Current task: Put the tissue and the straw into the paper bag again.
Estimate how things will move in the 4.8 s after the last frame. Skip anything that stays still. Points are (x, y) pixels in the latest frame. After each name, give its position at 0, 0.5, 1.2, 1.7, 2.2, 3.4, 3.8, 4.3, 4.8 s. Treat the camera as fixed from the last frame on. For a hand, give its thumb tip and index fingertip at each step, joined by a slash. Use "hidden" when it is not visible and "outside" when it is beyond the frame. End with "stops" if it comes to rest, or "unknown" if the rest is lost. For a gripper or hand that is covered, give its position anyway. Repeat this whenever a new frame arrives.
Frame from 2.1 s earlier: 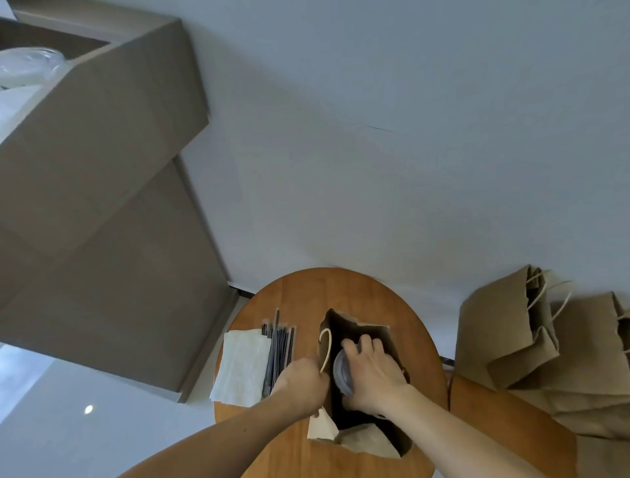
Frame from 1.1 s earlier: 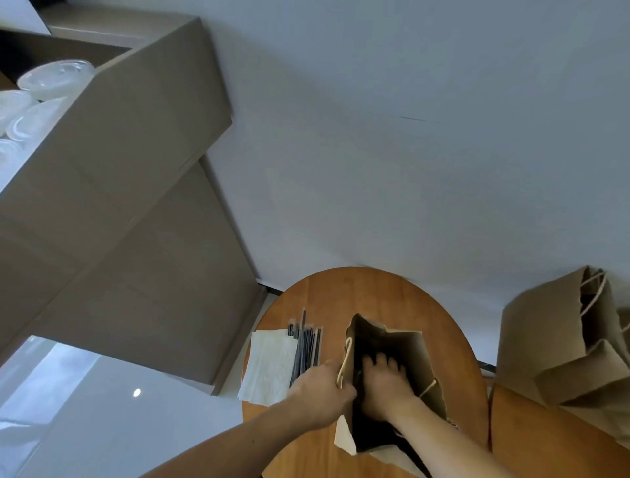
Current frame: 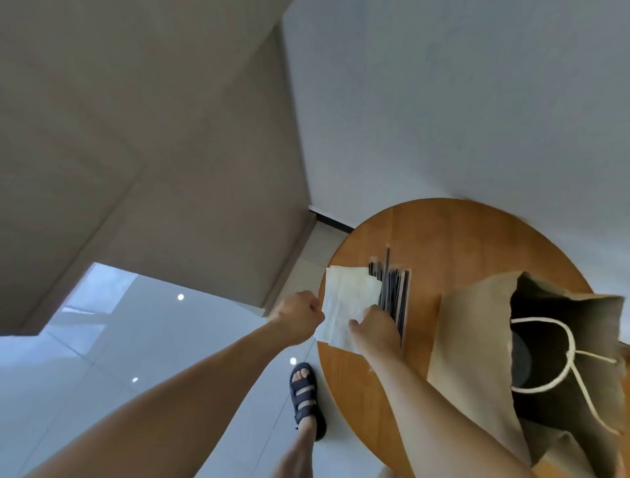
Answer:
brown paper bag with handles: (522, 375) (522, 375) (522, 375) (522, 375) (522, 375) (522, 375) (522, 388) (542, 381) (541, 372)
white tissue: (348, 306) (353, 307) (356, 311) (355, 308) (377, 281) outside (589, 278) (516, 358) (500, 356)
wrapped black straw: hidden hidden hidden (402, 314) (399, 293) outside (592, 297) (521, 362) (502, 359)
left hand: (313, 309)/(317, 308) (322, 317)/(326, 309) (348, 300)/(347, 304) (346, 293)/(346, 299) (367, 264)/(374, 260) outside/(627, 205) (541, 390)/(493, 372) (498, 358)/(499, 384) (493, 358)/(487, 375)
right hand: (351, 319)/(362, 316) (363, 317)/(375, 311) (361, 319)/(368, 316) (400, 318)/(397, 317) (392, 306)/(395, 305) outside (575, 283)/(572, 274) (514, 355)/(512, 353) (490, 350)/(500, 343)

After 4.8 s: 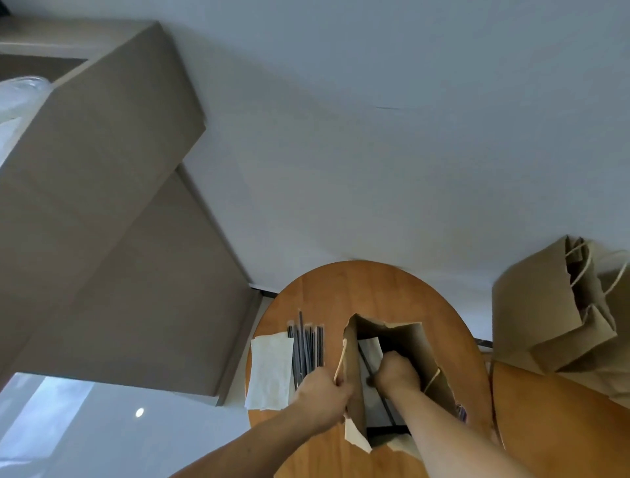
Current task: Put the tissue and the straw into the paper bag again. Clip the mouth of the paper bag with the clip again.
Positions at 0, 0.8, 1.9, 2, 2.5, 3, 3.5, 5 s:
brown paper bag with handles: (394, 386) (381, 387) (375, 384) (379, 384) (383, 381) (377, 385) (381, 386) (402, 373)
white tissue: (374, 382) (385, 390) hidden hidden hidden hidden hidden hidden
left hand: (345, 382)/(346, 397) (369, 408)/(364, 377) (382, 397)/(389, 386) (398, 415)/(399, 376) (371, 392)/(368, 407) (367, 403)/(364, 406) (372, 375)/(365, 398) (379, 361)/(381, 368)
right hand: (370, 379)/(373, 372) (412, 357)/(416, 347) (397, 359)/(388, 350) (394, 362)/(386, 351) (412, 360)/(403, 331) (412, 383)/(396, 357) (413, 362)/(406, 343) (451, 415)/(445, 405)

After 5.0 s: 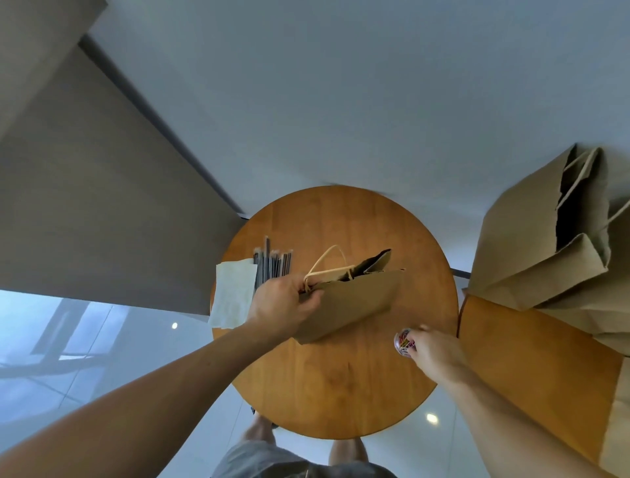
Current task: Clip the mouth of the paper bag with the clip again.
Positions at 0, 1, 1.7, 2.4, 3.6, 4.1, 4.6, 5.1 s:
brown paper bag with handles: (349, 301) (350, 301) (348, 302) (350, 298) (325, 312) (328, 313) (327, 310) (333, 307)
left hand: (318, 287)/(317, 294) (317, 291)/(319, 292) (314, 291)/(315, 290) (318, 286)/(319, 287) (314, 286)/(313, 290) (319, 284)/(320, 283) (316, 277)/(313, 284) (317, 279)/(321, 279)
right hand: (409, 343)/(407, 333) (406, 345)/(398, 341) (403, 344)/(397, 337) (411, 348)/(414, 349) (327, 283)/(325, 272) (323, 277)/(316, 274) (325, 263)/(331, 273) (340, 262)/(344, 276)

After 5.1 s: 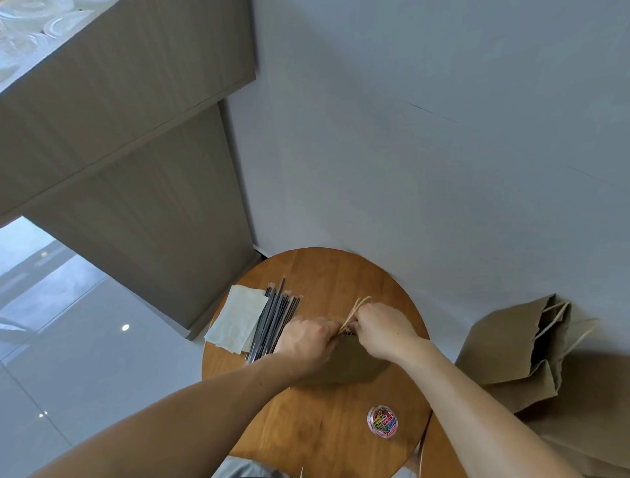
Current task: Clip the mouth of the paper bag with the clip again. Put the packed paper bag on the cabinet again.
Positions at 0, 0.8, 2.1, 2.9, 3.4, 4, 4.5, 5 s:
brown paper bag with handles: (342, 359) (349, 358) (343, 360) (345, 361) (339, 364) (341, 360) (234, 361) outside
small paper clip: (349, 330) (354, 333) (352, 329) hidden hidden (346, 335) (237, 315) hidden
left hand: (336, 330)/(337, 331) (344, 329)/(342, 331) (339, 328)/(341, 328) (341, 330)/(337, 333) (338, 331)/(336, 332) (291, 345)/(290, 359) (174, 324)/(169, 344) outside
right hand: (360, 323)/(360, 335) (361, 321)/(369, 337) (354, 318)/(353, 325) (350, 331)/(353, 331) (352, 335)/(353, 317) (382, 340)/(381, 336) (317, 308)/(316, 309) outside

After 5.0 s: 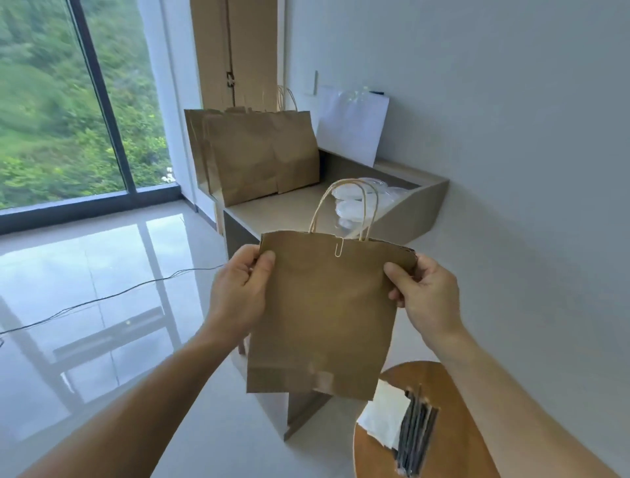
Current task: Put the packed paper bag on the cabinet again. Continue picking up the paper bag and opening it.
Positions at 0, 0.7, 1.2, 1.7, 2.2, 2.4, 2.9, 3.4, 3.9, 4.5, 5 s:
brown paper bag with handles: (325, 313) (272, 148) (297, 157) (306, 162) (314, 156) stops
small paper clip: (339, 247) (278, 91) (305, 117) (314, 126) (319, 128) stops
left hand: (269, 252)/(273, 271) (228, 92)/(230, 107) (279, 122)/(271, 132) (293, 136)/(283, 140) (314, 142)/(308, 117) (360, 155)/(358, 132) (539, 291)/(549, 261) outside outside outside outside/(580, 459)
right hand: (388, 265)/(389, 263) (319, 107)/(316, 106) (330, 123)/(328, 124) (335, 130)/(332, 132) (340, 138)/(356, 131) (378, 157)/(395, 150) (553, 304)/(583, 305) outside unknown

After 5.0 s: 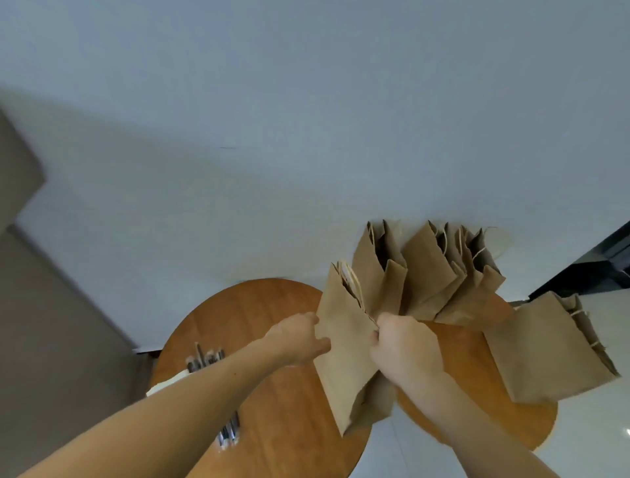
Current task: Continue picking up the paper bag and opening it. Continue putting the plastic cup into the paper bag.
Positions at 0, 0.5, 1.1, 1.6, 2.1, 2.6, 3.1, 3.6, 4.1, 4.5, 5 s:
brown paper bag with handles: (352, 353) (272, 368) (288, 354) (282, 357) (168, 389) (168, 389) (168, 389) (168, 389) (168, 389) (276, 358) (276, 363)
clear lidded plastic cup: outside outside outside outside outside outside outside outside (240, 234) (279, 269) (273, 303)
left hand: (329, 337)/(314, 321) (288, 385)/(263, 364) (259, 371)/(257, 386) (277, 371)/(255, 352) (125, 280)/(99, 249) outside outside outside (184, 279)/(172, 237) (284, 369)/(262, 360) (255, 362)/(258, 375)
right hand: (376, 329)/(383, 340) (277, 397)/(304, 385) (308, 348)/(312, 345) (296, 367)/(306, 337) (180, 285)/(181, 246) outside outside outside (213, 237)/(224, 179) (269, 270)/(279, 229) (269, 311)/(270, 264)

